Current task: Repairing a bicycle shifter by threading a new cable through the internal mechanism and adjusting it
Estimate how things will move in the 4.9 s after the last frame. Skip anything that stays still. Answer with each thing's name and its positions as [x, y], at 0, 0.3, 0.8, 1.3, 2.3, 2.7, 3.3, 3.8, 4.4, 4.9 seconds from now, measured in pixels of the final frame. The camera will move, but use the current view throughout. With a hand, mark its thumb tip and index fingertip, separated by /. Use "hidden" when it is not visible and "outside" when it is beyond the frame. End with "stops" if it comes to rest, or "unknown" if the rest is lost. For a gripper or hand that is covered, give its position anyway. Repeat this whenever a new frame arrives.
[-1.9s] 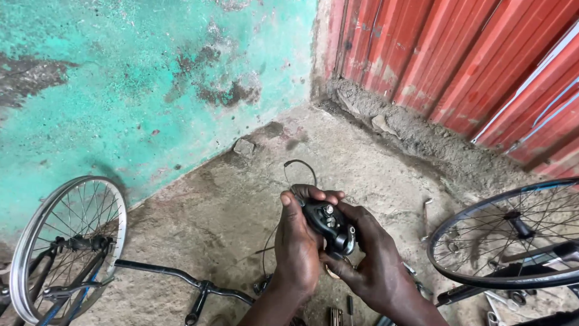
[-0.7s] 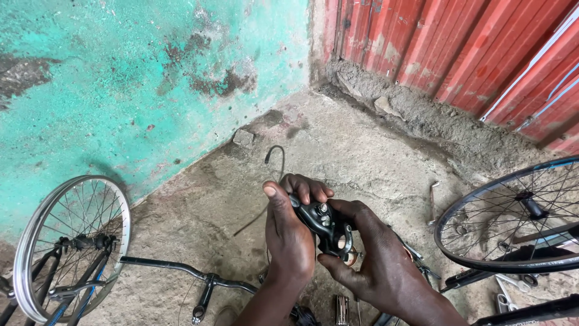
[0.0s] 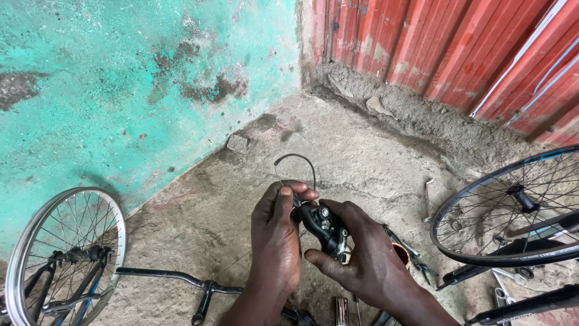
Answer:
shift cable with black housing: [307, 160] [256, 134] [276, 142] [293, 118] [298, 130] [296, 133] [300, 135] [299, 134] [298, 132] [305, 169]
left hand: [288, 188]/[304, 191] [279, 183]/[295, 180] [279, 183]/[299, 182] [275, 182]/[295, 179] [274, 182]/[293, 182] [273, 181]/[292, 181] [271, 181]/[291, 182] [273, 180]/[290, 181] [266, 179]/[285, 178] [298, 190]/[327, 190]
right hand: [306, 255]/[316, 203] [312, 254]/[313, 205] [308, 263]/[313, 208] [315, 257]/[314, 204] [315, 259]/[313, 206] [312, 261]/[312, 206] [314, 263]/[312, 207] [315, 268]/[311, 208] [313, 264]/[311, 207] [318, 246]/[330, 195]

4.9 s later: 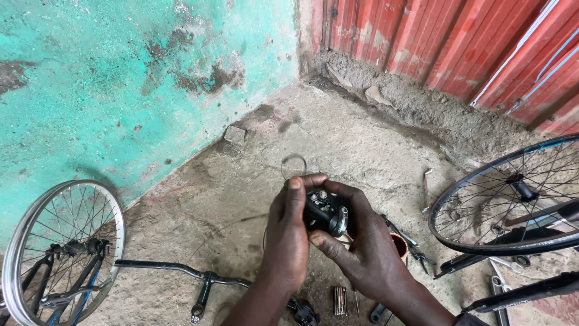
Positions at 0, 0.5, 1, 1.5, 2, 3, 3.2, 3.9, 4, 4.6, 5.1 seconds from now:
black bicycle gear shifter: [323, 210] [310, 222] [310, 223] [312, 222] [314, 224] [319, 222] [322, 224] [310, 236] [306, 238] [309, 236] [314, 236]
shift cable with black housing: [301, 158] [311, 168] [304, 170] [309, 159] [307, 170] [309, 167] [314, 156] [298, 166] [305, 163] [298, 161] [306, 161]
left hand: [294, 180]/[324, 180] [277, 183]/[305, 196] [277, 178]/[306, 197] [278, 184]/[306, 199] [280, 175]/[309, 199] [289, 182]/[312, 198] [295, 179]/[314, 199] [268, 175]/[303, 207] [266, 170]/[300, 208] [261, 178]/[300, 203] [266, 180]/[304, 208]
right hand: [314, 237]/[327, 185] [319, 257]/[309, 197] [327, 250]/[311, 199] [318, 264]/[315, 197] [330, 255]/[315, 201] [312, 267]/[318, 195] [327, 263]/[317, 194] [329, 270]/[326, 224] [327, 269]/[326, 231] [333, 269]/[326, 231] [307, 282]/[318, 220]

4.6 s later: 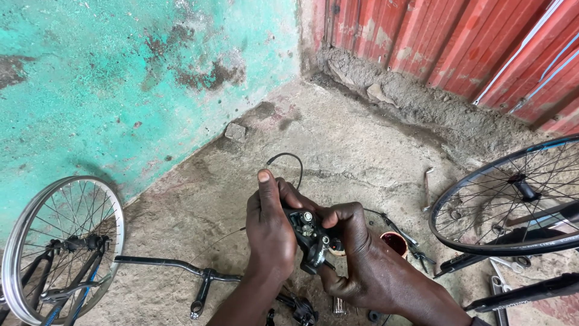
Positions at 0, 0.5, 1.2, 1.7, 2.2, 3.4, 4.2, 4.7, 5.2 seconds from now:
shift cable with black housing: [297, 158] [305, 158] [303, 163] [292, 151] [293, 148] [266, 122] [268, 120] [279, 111] [283, 130]
left hand: [260, 176]/[299, 201] [264, 178]/[303, 206] [265, 171]/[294, 201] [269, 181]/[306, 206] [273, 176]/[291, 171] [268, 171]/[285, 169] [266, 171]/[285, 168] [264, 170]/[280, 166] [262, 170]/[278, 166]
right hand: [331, 268]/[325, 229] [305, 280]/[316, 218] [326, 265]/[329, 237] [301, 273]/[317, 206] [304, 277]/[304, 215] [314, 258]/[301, 219] [305, 268]/[302, 224] [317, 259]/[302, 219] [300, 270]/[302, 218]

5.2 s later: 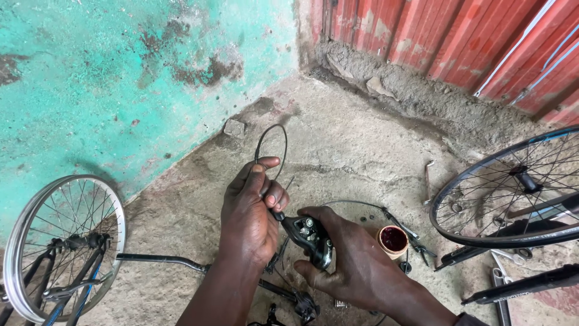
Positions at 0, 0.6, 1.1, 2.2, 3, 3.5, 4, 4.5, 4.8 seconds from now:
black bicycle gear shifter: [308, 237] [310, 235] [312, 235] [315, 231] [328, 213] [340, 210] [336, 213] [339, 205] [321, 204]
shift cable with black housing: [280, 126] [280, 124] [273, 106] [279, 108] [275, 204] [306, 132] [297, 183] [306, 160] [301, 160]
left hand: [260, 166]/[277, 163] [260, 165]/[276, 162] [260, 165]/[277, 162] [258, 162]/[274, 161] [302, 184]/[322, 194] [324, 211]/[328, 191] [323, 216]/[325, 194] [320, 203]/[328, 185] [305, 191]/[313, 183]
right hand: [300, 266]/[301, 215] [301, 265]/[303, 210] [307, 264]/[304, 213] [318, 256]/[311, 211] [323, 242]/[335, 193] [329, 229]/[341, 182] [325, 229]/[336, 187] [333, 218]/[349, 187] [330, 232]/[343, 195]

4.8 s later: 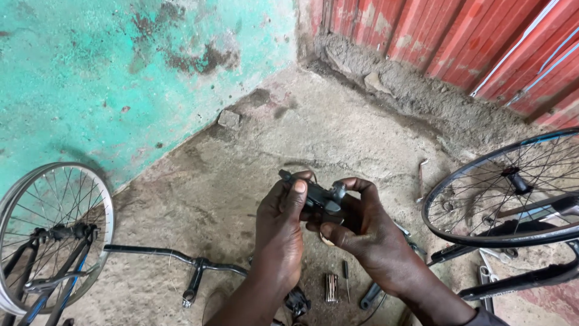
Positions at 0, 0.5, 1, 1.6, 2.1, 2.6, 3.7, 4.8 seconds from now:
black bicycle gear shifter: [318, 198] [308, 194] [304, 196] [308, 195] [309, 199] [303, 215] [311, 204] [277, 202]
shift cable with black housing: [298, 153] [291, 153] [297, 150] [290, 137] [300, 155] [292, 146] [288, 143] [283, 144]
left hand: [301, 185]/[310, 177] [298, 180]/[290, 185] [295, 177]/[290, 177] [293, 178]/[295, 165] [281, 179]/[304, 174] [244, 173]/[309, 194] [272, 180]/[320, 173] [240, 171]/[286, 178]
right hand: [325, 228]/[340, 190] [320, 221]/[331, 210] [314, 229]/[331, 214] [335, 204]/[332, 213] [302, 237]/[324, 196] [300, 255]/[318, 201] [308, 246]/[320, 181] [340, 239]/[342, 241]

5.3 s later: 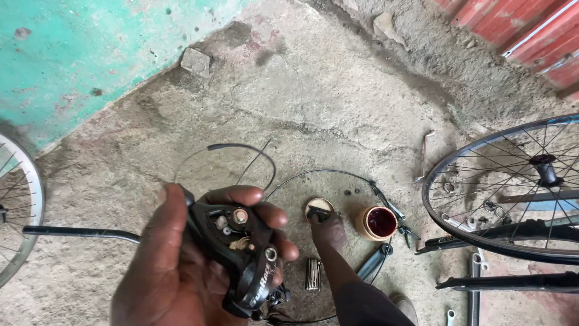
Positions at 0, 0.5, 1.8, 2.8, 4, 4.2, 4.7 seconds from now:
black bicycle gear shifter: [235, 243] [262, 270] outside [255, 260] [292, 266] [293, 268] [298, 265]
shift cable with black housing: [263, 154] [257, 109] [225, 168] [226, 145] [272, 144] [284, 155] [303, 145]
small black shifter cover with orange indicator: [317, 214] hidden hidden [344, 304] [359, 320] outside outside
left hand: [172, 189]/[255, 197] [172, 199]/[298, 228] unknown
right hand: [313, 216]/[328, 217] [307, 205]/[314, 204] [344, 197]/[340, 207] [346, 223]/[360, 228] [367, 216]/[343, 209] [367, 217]/[349, 211] [379, 238]/[365, 211]

